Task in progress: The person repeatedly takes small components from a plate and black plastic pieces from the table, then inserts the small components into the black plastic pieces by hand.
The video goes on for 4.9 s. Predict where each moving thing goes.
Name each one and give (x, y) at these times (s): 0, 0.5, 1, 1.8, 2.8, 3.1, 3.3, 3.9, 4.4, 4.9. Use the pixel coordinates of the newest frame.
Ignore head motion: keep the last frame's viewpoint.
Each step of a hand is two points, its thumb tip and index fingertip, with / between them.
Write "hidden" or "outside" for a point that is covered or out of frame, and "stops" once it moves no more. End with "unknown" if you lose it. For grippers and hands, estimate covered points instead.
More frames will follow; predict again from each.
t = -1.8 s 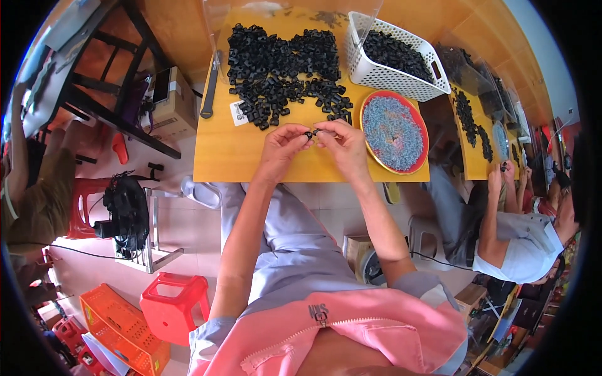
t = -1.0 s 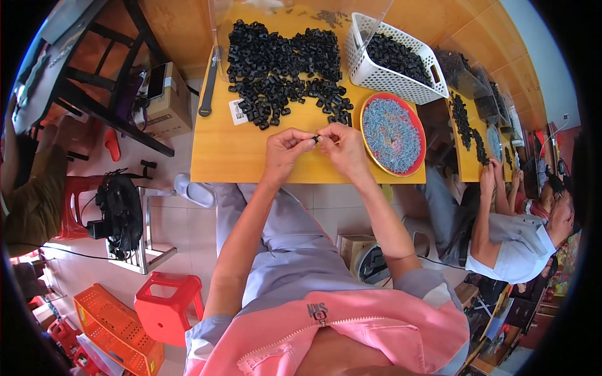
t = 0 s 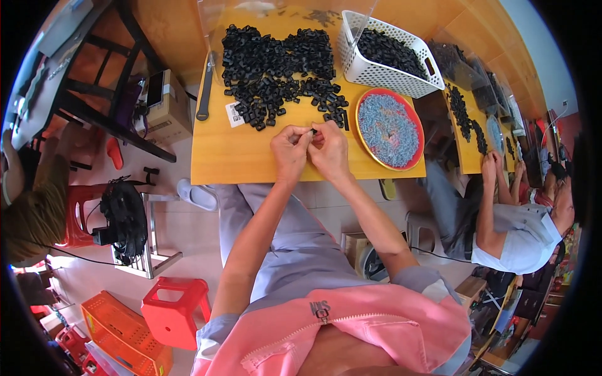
black plastic housing: (313, 133) (315, 131) (314, 134) (334, 113) hidden hidden hidden hidden hidden hidden
small metal spring: hidden hidden hidden hidden (384, 129) (391, 132) (390, 132) (390, 130) (389, 125) (322, 128)
left hand: (309, 132)/(309, 129) (308, 131)/(309, 129) (309, 133)/(310, 132) (311, 132)/(310, 131) (312, 134)/(312, 132) (285, 117)/(287, 108) (281, 111)/(283, 107) (308, 135)/(307, 130) (307, 136)/(308, 131) (310, 136)/(308, 125)
right hand: (310, 139)/(315, 127) (315, 140)/(318, 123) (316, 141)/(318, 125) (336, 124)/(339, 108) (388, 132)/(390, 127) (395, 130)/(397, 127) (393, 133)/(394, 126) (393, 129)/(395, 126) (391, 126)/(393, 123) (330, 130)/(328, 125)

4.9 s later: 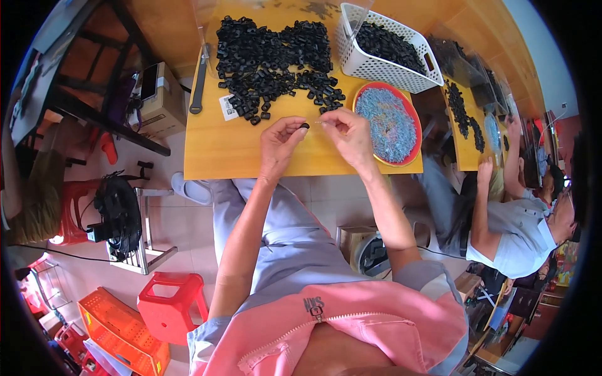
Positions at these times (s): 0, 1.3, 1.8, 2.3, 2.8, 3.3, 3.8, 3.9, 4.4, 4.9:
black plastic housing: (305, 126) (293, 123) (297, 122) (299, 125) (306, 130) (309, 135) (305, 128) stops
left hand: (305, 130)/(304, 118) (289, 124)/(287, 119) (292, 122)/(290, 117) (293, 125)/(293, 120) (301, 131)/(300, 125) (306, 135)/(306, 130) (303, 131)/(303, 128) (302, 128)/(302, 125) stops
right hand: (326, 125)/(323, 118) (302, 104)/(303, 101) (302, 95)/(306, 92) (313, 125)/(311, 119) (315, 127)/(312, 121) (318, 133)/(315, 131) (311, 128)/(309, 124) (310, 126)/(308, 120) (304, 131)/(305, 116) (305, 129)/(308, 113)

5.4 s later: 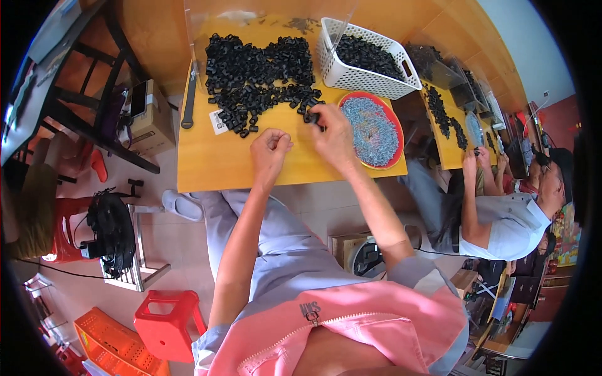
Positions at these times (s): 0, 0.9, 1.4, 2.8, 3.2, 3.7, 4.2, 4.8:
small metal spring: hidden (363, 133) (373, 127) (340, 121) (346, 122) (360, 124) (366, 123) (374, 130)
black plastic housing: hidden hidden hidden (285, 139) (307, 128) hidden hidden hidden
left hand: (287, 135)/(287, 136) (290, 140)/(290, 140) (293, 129)/(294, 126) (286, 140)/(289, 136) (311, 109)/(317, 119) (361, 121)/(356, 125) (366, 121)/(362, 125) (333, 125)/(339, 115)
right hand: (315, 123)/(317, 111) (367, 136)/(368, 131) (374, 132)/(374, 125) (344, 122)/(344, 117) (351, 123)/(351, 119) (362, 128)/(363, 121) (369, 125)/(366, 121) (378, 132)/(378, 129)

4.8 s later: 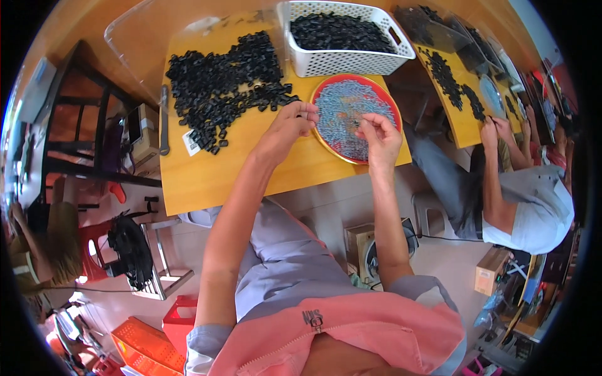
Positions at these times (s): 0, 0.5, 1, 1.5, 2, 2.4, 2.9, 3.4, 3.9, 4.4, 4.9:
small metal spring: (359, 118) (271, 141) (268, 145) (266, 148) hidden hidden hidden hidden hidden hidden hidden
black plastic insert: hidden hidden hidden hidden hidden hidden (266, 130) (258, 144) (261, 145) (261, 146) hidden
left hand: (308, 122)/(315, 109) (260, 150)/(261, 143) (258, 150)/(253, 144) (262, 153)/(261, 145) (262, 153)/(258, 146) (256, 147)/(251, 138) (252, 149)/(249, 141) (254, 151)/(250, 143) (255, 152)/(255, 145) (255, 151)/(255, 146) (254, 144)/(252, 143)
right hand: (364, 120)/(364, 116) (275, 142)/(273, 138) (273, 143)/(272, 139) (268, 148)/(268, 144) (265, 150)/(264, 146) (250, 116)/(249, 109) (268, 130)/(266, 127) (262, 144)/(259, 140) (265, 145)/(264, 144) (263, 145)/(260, 146) (259, 146)/(258, 140)

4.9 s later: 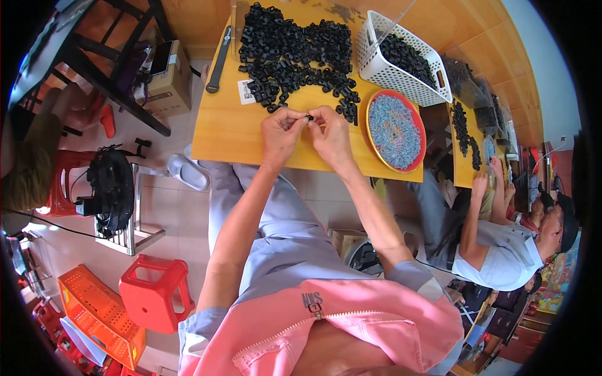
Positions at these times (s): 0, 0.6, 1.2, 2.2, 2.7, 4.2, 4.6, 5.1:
small metal spring: hidden hidden hidden hidden hidden hidden (381, 128) (394, 128)
right hand: (311, 122)/(312, 116) (303, 125)/(312, 113) (307, 127)/(314, 114) (307, 128)/(311, 117) (307, 126)/(313, 116) (382, 131)/(385, 126) (383, 131)/(384, 125) (396, 130)/(394, 127)

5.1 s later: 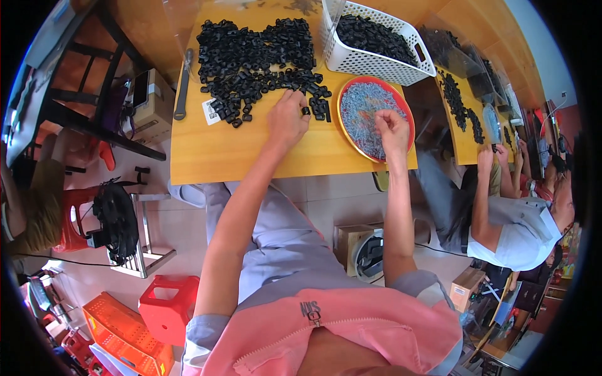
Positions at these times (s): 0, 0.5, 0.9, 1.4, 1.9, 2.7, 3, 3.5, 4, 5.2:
small metal spring: (374, 116) (359, 115) (289, 132) hidden hidden hidden hidden hidden hidden hidden
black plastic housing: (306, 111) (288, 124) (283, 132) (278, 132) (275, 128) (281, 132) (282, 133) (287, 138) (286, 128) (397, 31)
left hand: (305, 114)/(303, 107) (291, 128)/(291, 119) (284, 137)/(281, 130) (281, 136)/(277, 128) (274, 132)/(270, 127) (280, 136)/(276, 128) (281, 137)/(277, 130) (284, 140)/(282, 136) (283, 131)/(282, 129) (269, 138)/(268, 139)
right hand: (377, 117)/(375, 114) (361, 119)/(359, 114) (291, 134)/(292, 130) (289, 135)/(286, 129) (282, 88)/(281, 83) (293, 130)/(289, 125) (290, 131)/(289, 127) (291, 135)/(290, 135) (286, 135)/(287, 128) (388, 41)/(399, 27)

